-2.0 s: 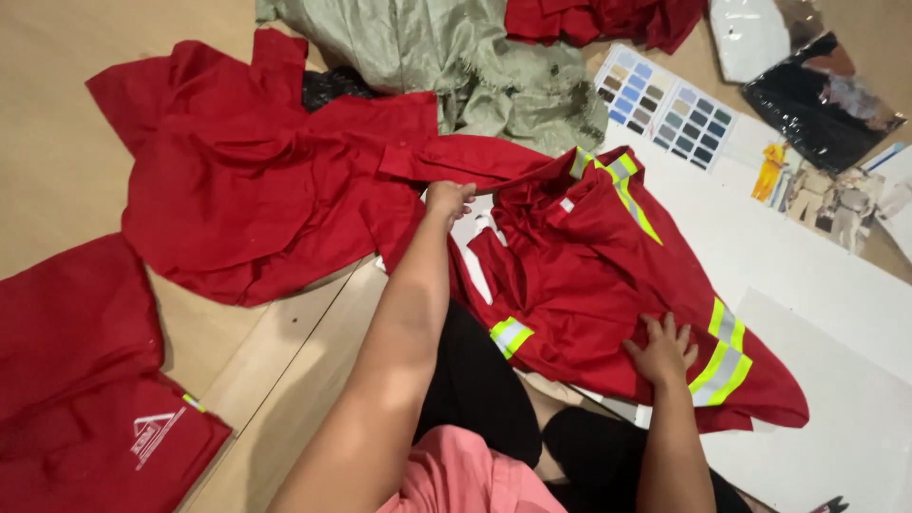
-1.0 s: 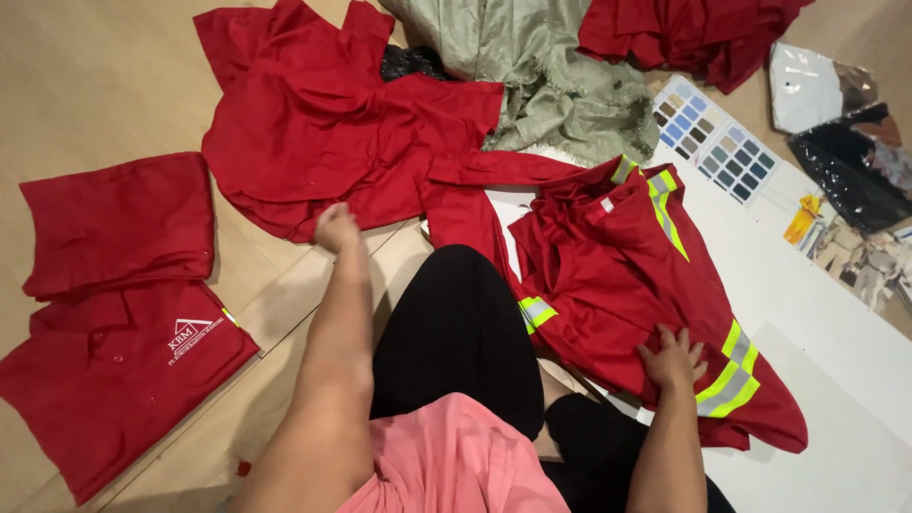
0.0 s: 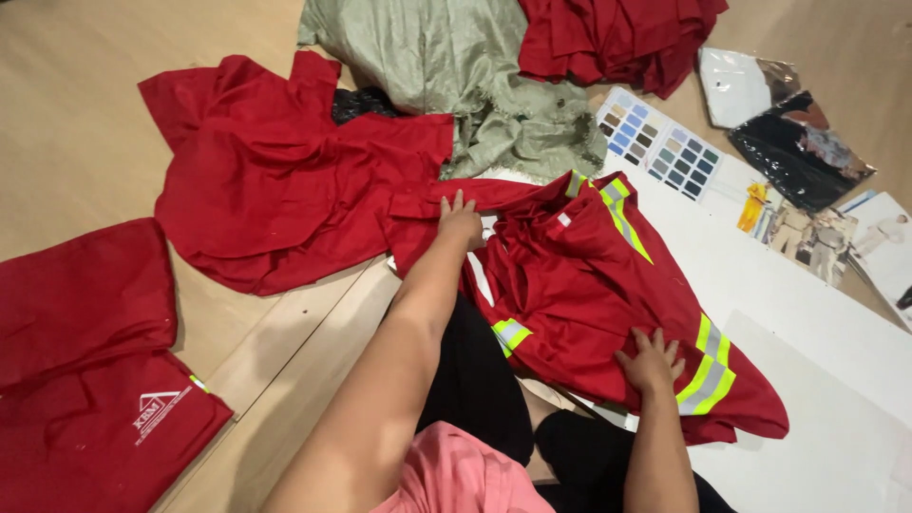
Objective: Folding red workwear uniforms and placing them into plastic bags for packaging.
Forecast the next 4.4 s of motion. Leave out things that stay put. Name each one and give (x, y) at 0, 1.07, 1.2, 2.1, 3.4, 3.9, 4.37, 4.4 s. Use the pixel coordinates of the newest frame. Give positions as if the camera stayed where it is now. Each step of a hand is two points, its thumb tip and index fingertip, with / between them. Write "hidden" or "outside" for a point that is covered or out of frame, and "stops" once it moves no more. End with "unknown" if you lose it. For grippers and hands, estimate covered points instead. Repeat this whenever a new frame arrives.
left hand: (483, 244)/(476, 217) (556, 281)/(553, 278) (553, 281)/(553, 278) (538, 276)/(538, 250) (292, 255)/(293, 262) (485, 227)/(484, 218) (520, 238)/(506, 245) (521, 241)/(509, 246)
right hand: (615, 352)/(633, 329) (604, 302)/(646, 296) (576, 302)/(590, 291) (658, 308)/(660, 302) (565, 310)/(569, 298) (663, 302)/(677, 296) (764, 373)/(774, 378) (761, 372)/(779, 390)

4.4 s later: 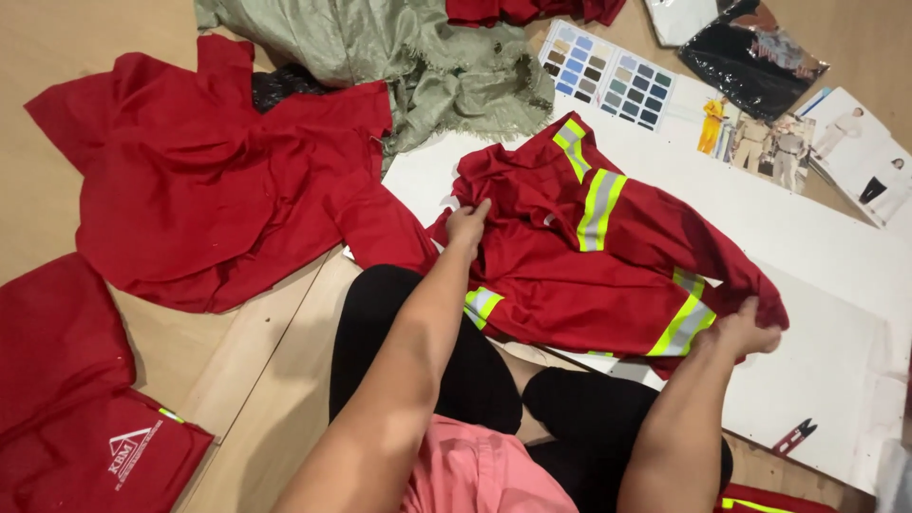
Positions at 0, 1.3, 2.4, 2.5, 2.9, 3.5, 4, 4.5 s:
red work shirt with reflective stripes: (591, 252) (600, 252) (610, 263) (616, 268) (623, 271) (621, 281) (647, 298) (756, 232)
left hand: (486, 203)/(476, 209) (496, 231)/(471, 208) (540, 264)/(546, 243) (562, 269)/(570, 250) (571, 323)/(575, 249) (591, 313)/(586, 292) (613, 327)/(635, 286) (515, 176)/(511, 153)
right hand: (753, 297)/(773, 312) (690, 253)/(688, 250) (603, 285)/(627, 251) (561, 308)/(605, 254) (693, 297)/(707, 290) (597, 328)/(613, 299) (531, 329)/(528, 318) (541, 337)/(548, 316)

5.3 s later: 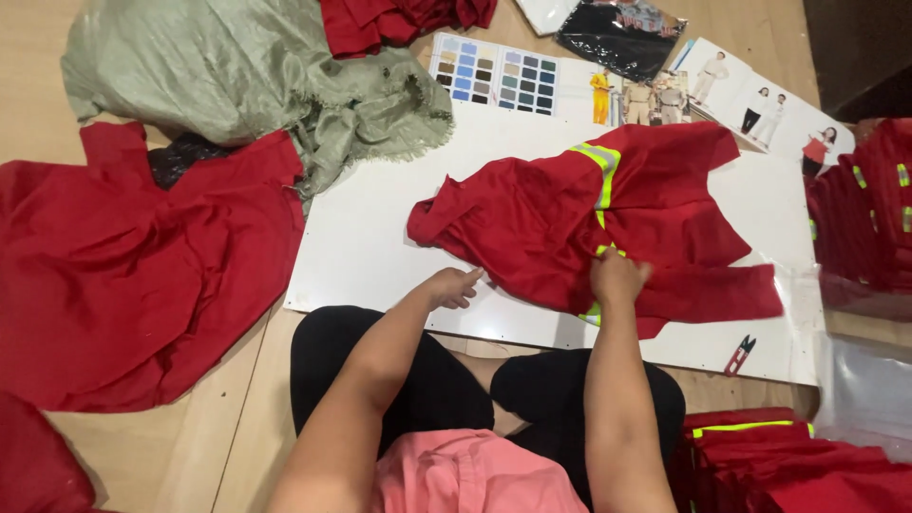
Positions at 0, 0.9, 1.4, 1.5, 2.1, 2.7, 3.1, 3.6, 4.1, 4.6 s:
red work shirt with reflective stripes: (591, 221) (515, 245) (515, 239) (511, 240) (505, 233) stops
left hand: (479, 263)/(472, 285) (359, 209)/(328, 201) (461, 247)/(465, 240) (450, 242)/(452, 233) (455, 272)/(436, 215) (455, 271)/(434, 214) (454, 271)/(434, 215) (455, 272)/(433, 215) (442, 272)/(430, 213) (430, 278)/(421, 216)
right hand: (592, 260)/(600, 260) (623, 224)/(623, 219) (517, 257)/(516, 240) (502, 288)/(490, 268) (457, 259)/(457, 250) (461, 242)/(465, 240) (489, 225)/(487, 231) (499, 234)/(503, 233) (493, 217)/(492, 218) (437, 250)/(437, 244)

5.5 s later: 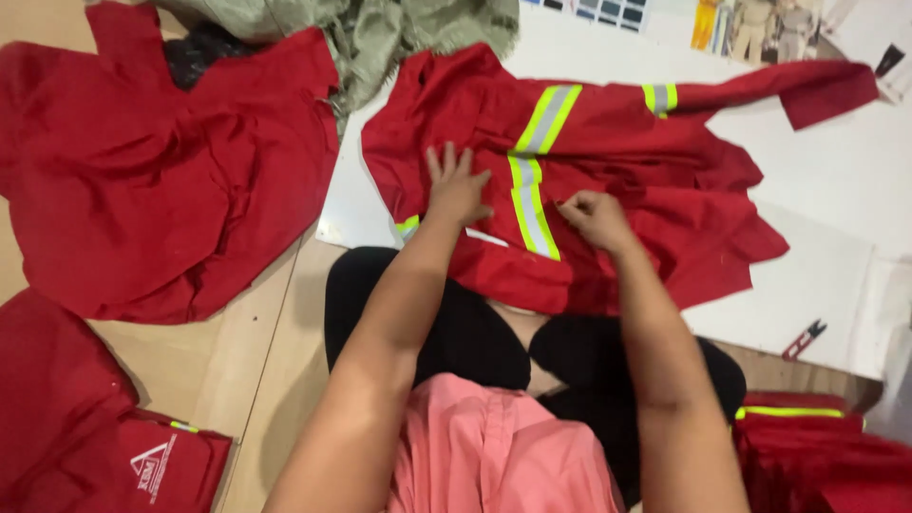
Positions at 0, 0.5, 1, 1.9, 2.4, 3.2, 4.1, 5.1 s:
left hand: (493, 214)/(485, 176) (535, 240)/(532, 236) (532, 238)/(532, 231) (544, 257)/(550, 232) (547, 247)/(545, 257) (536, 246)/(536, 214) (277, 223)/(277, 217) (467, 203)/(467, 203)
right hand: (562, 210)/(564, 212) (604, 271)/(605, 268) (572, 266)/(572, 264) (571, 254)/(568, 254) (551, 264)/(551, 246) (539, 263)/(540, 246) (556, 221)/(564, 207) (679, 224)/(682, 226)

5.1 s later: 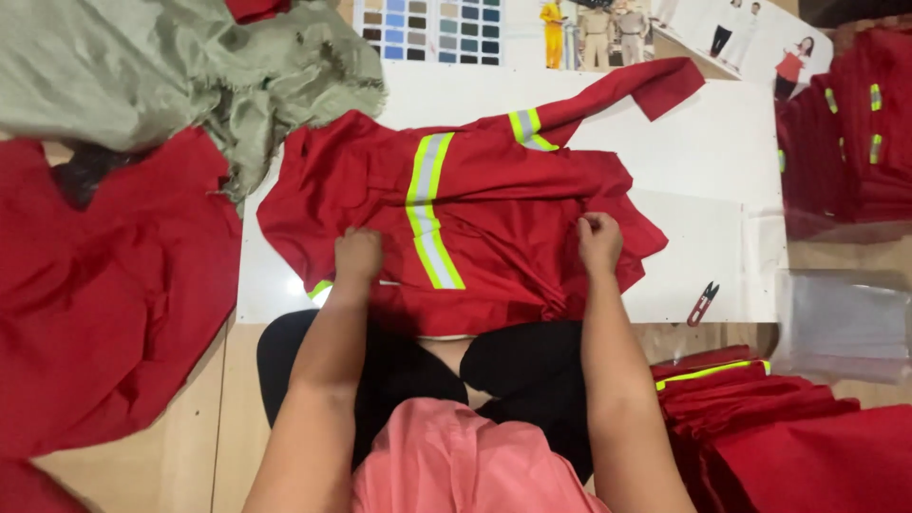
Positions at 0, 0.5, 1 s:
right hand: (575, 219)/(579, 220) (616, 210)/(619, 208) (582, 236)/(592, 240)

